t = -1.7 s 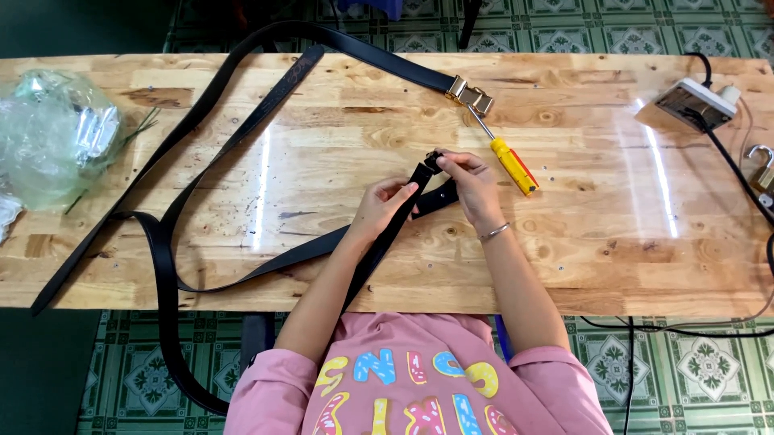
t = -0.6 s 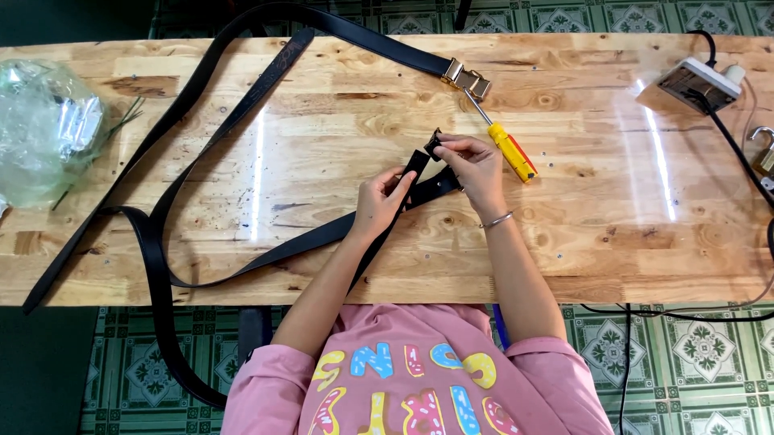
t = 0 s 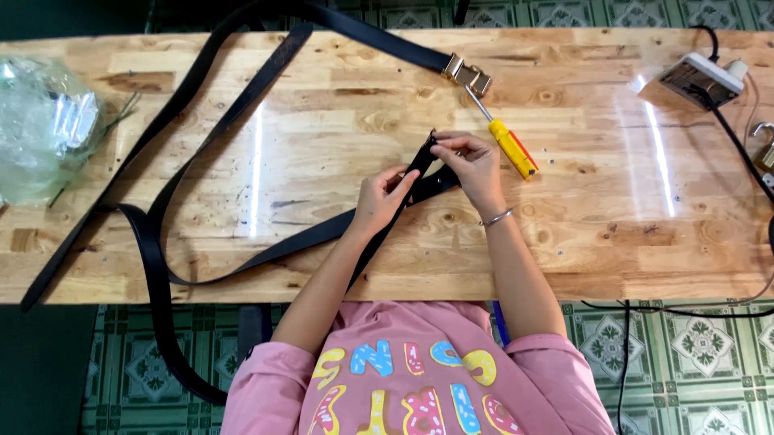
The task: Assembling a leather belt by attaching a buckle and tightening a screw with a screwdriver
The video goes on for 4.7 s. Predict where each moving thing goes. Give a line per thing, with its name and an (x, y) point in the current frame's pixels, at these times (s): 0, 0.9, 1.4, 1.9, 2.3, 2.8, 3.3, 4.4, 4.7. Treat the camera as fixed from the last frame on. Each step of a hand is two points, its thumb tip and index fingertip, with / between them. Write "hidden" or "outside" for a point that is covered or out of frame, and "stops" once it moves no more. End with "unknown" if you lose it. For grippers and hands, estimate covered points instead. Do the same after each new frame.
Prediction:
black leather belt strap: (380, 239) (375, 240) (369, 249) (363, 255) stops
black clamp belt buckle: (431, 143) (426, 146) (427, 143) (418, 145) (419, 145) (418, 146) (426, 141) (410, 146) (425, 138)
left hand: (416, 171)/(418, 168) (415, 170)/(420, 169) (410, 168)/(416, 165) (408, 168)/(414, 166) (409, 165)/(418, 167) (411, 164)/(417, 163) (410, 166)/(416, 162) (400, 160)/(410, 163) (409, 167)/(416, 166)
right hand: (431, 146)/(437, 140) (422, 157)/(424, 150) (419, 151)/(423, 147) (416, 152)/(420, 148) (414, 156)/(418, 152) (415, 152)/(418, 151) (409, 161)/(410, 159) (404, 168)/(408, 157) (431, 141)/(424, 139)

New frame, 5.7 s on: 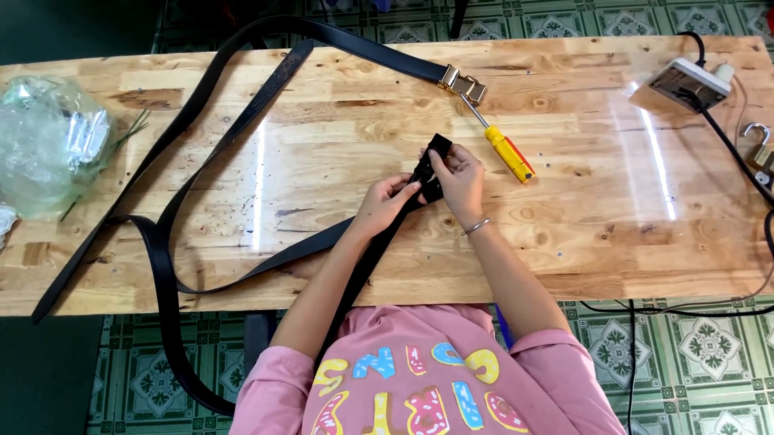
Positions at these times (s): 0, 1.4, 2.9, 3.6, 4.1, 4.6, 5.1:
black leather belt strap: (366, 263) (367, 258) (369, 257) (334, 266) (254, 278) (242, 187) (271, 187)
black clamp belt buckle: (437, 149) (428, 158) (439, 148) (602, 135) (597, 134) (519, 67) (515, 82)
left hand: (419, 184)/(424, 179) (422, 172)/(426, 168) (437, 178)/(433, 170) (220, 366)/(237, 317) (102, 378)/(104, 334) (119, 225)/(118, 208) (239, 262)/(247, 238)
right hand: (426, 150)/(429, 149) (428, 160)/(430, 150) (446, 141)/(444, 144) (618, 135)/(608, 137) (614, 132)/(607, 138) (542, 61)/(535, 72) (536, 86)/(562, 68)

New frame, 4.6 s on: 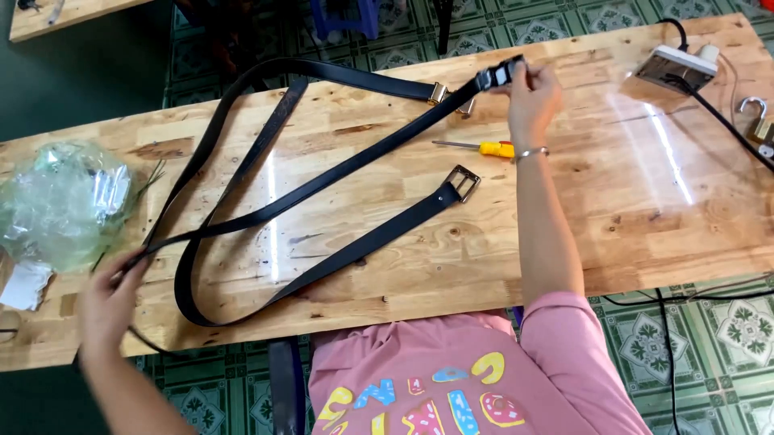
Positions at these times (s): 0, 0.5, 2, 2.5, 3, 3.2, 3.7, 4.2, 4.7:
black leather belt strap: (254, 219) (284, 213) stops
left hand: (144, 267)/(143, 251) (255, 287)/(260, 264) (398, 394)/(409, 380) (494, 287)/(521, 239) outside/(511, 419) (472, 348)/(500, 297) (511, 431)/(561, 378) (517, 376)/(521, 367) (539, 428)/(552, 409)
right hand: (521, 66)/(516, 77) (522, 89)/(545, 69) (525, 126)/(533, 120) (408, 28)/(410, 35) (399, 36)/(395, 39) (391, 38)/(389, 39) (362, 122)/(369, 104) (363, 138)/(368, 113) (371, 133)/(376, 112)

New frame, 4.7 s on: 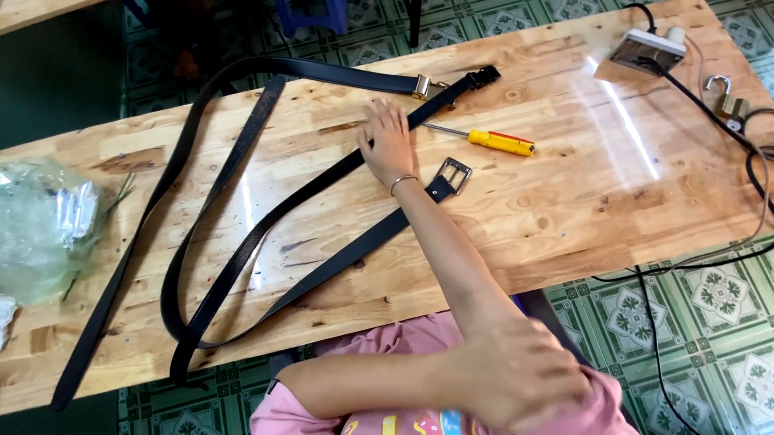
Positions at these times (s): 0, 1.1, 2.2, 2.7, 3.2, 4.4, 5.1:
left hand: (571, 416)/(577, 394) outside/(559, 410) (530, 378)/(549, 356) (492, 403)/(531, 352) outside (372, 135)/(369, 134) (370, 142)/(368, 142)
right hand: (359, 129)/(362, 107) (375, 130)/(375, 114) (386, 132)/(379, 115) (388, 132)/(378, 116) (387, 134)/(376, 120) (300, 431)/(253, 428) (317, 429)/(293, 427)

